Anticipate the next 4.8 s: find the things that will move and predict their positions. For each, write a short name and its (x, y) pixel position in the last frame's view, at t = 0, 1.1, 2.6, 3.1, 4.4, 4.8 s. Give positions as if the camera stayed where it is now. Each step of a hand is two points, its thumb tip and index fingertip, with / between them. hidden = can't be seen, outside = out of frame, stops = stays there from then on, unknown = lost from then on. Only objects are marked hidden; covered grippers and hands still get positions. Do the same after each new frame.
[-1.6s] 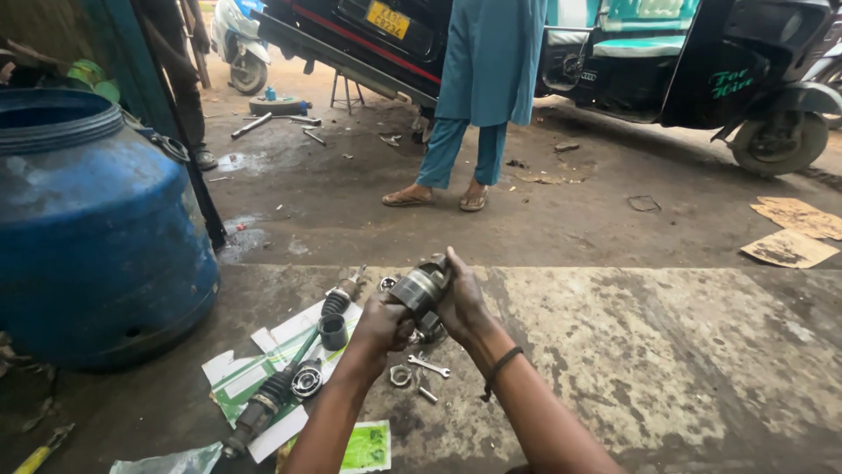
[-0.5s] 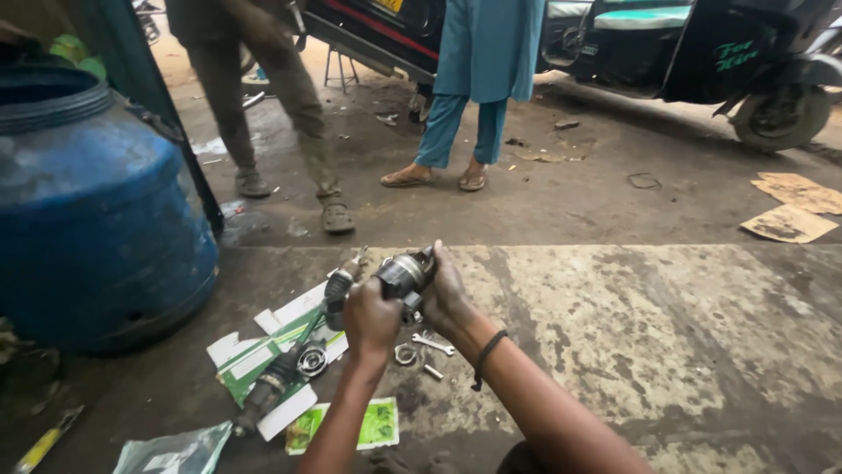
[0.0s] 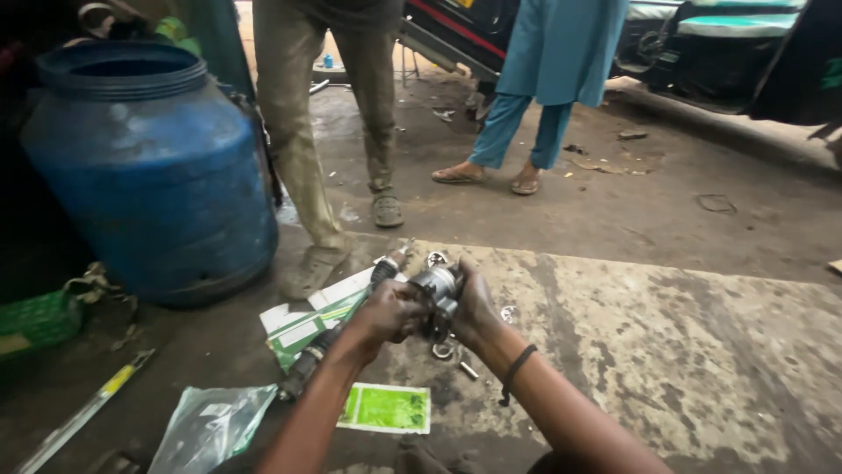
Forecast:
metal CV joint housing: (435, 288) (500, 296) (499, 294) (512, 295) (504, 262) (502, 262)
flat metal file: hidden hidden hidden hidden (468, 307) (481, 283)
left hand: (426, 310)/(430, 315) (479, 314)/(471, 315) (474, 320)/(475, 315) (483, 316)/(485, 314) (455, 284)/(462, 271) (458, 299)/(464, 284)
right hand: (459, 261)/(425, 275) (542, 265)/(511, 262) (544, 270)/(516, 266) (553, 266)/(527, 263) (528, 258)/(503, 251) (524, 270)/(488, 250)

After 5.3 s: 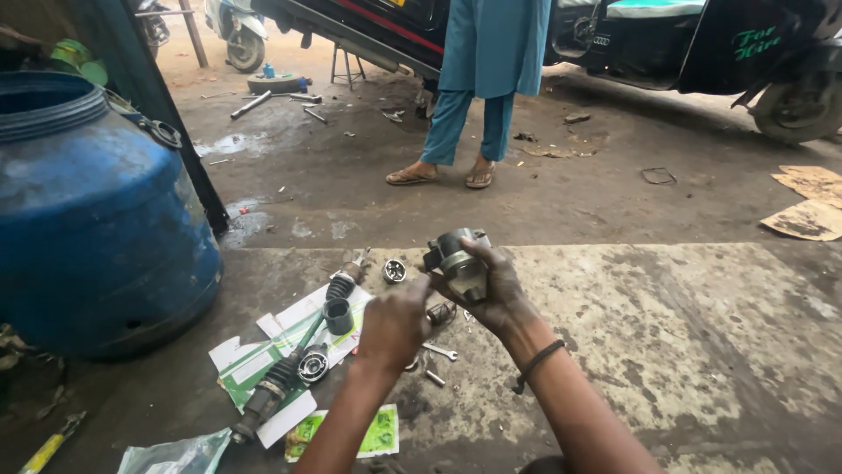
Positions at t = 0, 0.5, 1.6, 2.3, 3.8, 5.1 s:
metal CV joint housing: (459, 261) (459, 265) (436, 283) (439, 278) (451, 272) (445, 274)
flat metal file: (442, 290) (450, 301) (414, 308) hidden hidden hidden
left hand: (415, 303)/(427, 280) (436, 319)/(441, 299) (411, 311)/(397, 322) (412, 307)/(402, 316) (438, 311)/(421, 323) (414, 306)/(416, 301)
right hand: (464, 238)/(442, 239) (465, 239)/(454, 237) (440, 257)/(416, 267) (451, 248)/(424, 252) (454, 246)/(430, 251) (450, 246)/(422, 253)

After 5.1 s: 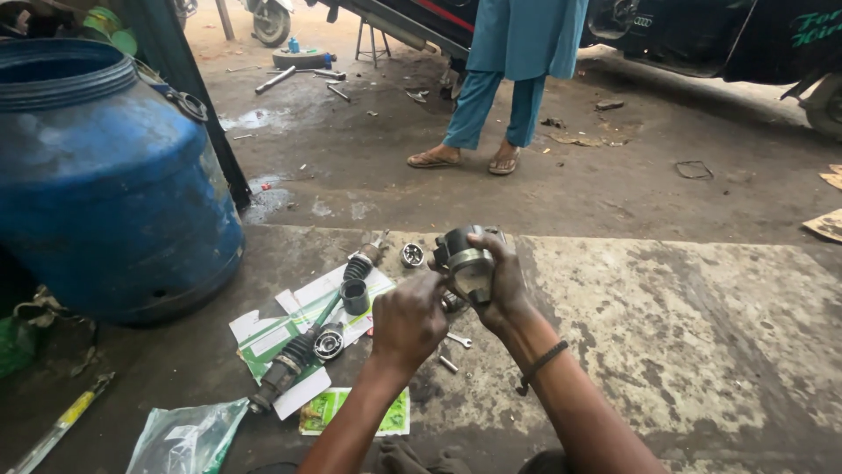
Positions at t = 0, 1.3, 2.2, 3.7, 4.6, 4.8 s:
metal CV joint housing: (467, 261) (459, 261) (472, 250) (472, 246) stops
flat metal file: hidden hidden (455, 302) (461, 319) (464, 307) (465, 299)
left hand: (434, 290)/(437, 285) (431, 296)/(438, 285) (461, 331)/(466, 322) (467, 302)/(469, 301) (467, 298)/(464, 313) (466, 292)/(464, 305)
right hand: (475, 232)/(445, 238) (468, 234)/(442, 238) (484, 227)/(456, 224) (492, 215)/(463, 217) stops

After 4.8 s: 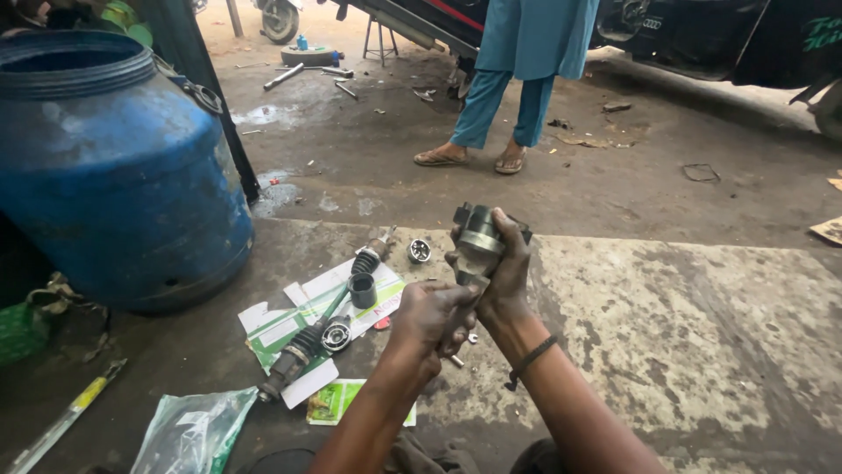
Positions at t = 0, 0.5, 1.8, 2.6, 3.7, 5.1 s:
flat metal file: (472, 295) hidden (424, 257) (425, 261) hidden (432, 262)
left hand: (474, 288)/(471, 301) (434, 273)/(426, 273) (433, 265)/(438, 256) (428, 263)/(430, 256) (414, 277)/(428, 256) (425, 272)/(428, 266)
right hand: (501, 209)/(475, 213) (511, 216)/(486, 218) (521, 211)/(465, 222) (517, 208)/(459, 224) (520, 204)/(462, 227) (531, 212)/(479, 228)

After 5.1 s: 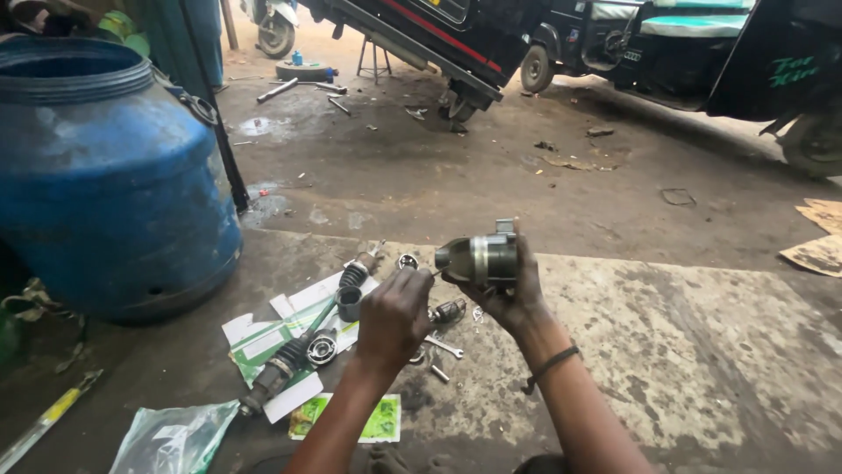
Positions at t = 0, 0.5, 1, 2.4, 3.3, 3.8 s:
metal CV joint housing: (478, 258) (464, 253) (452, 260) (460, 286) (471, 270) (475, 267)
flat metal file: (432, 274) (466, 311) hidden hidden hidden hidden
left hand: (425, 284)/(427, 278) (458, 316)/(461, 315) (431, 291)/(432, 286) (430, 299)/(434, 289) (444, 304)/(441, 289) (447, 292)/(446, 290)
right hand: (526, 228)/(475, 242) (510, 224)/(474, 230) (493, 244)/(471, 243) (485, 237)/(458, 251) (509, 227)/(473, 235) (516, 219)/(485, 226)

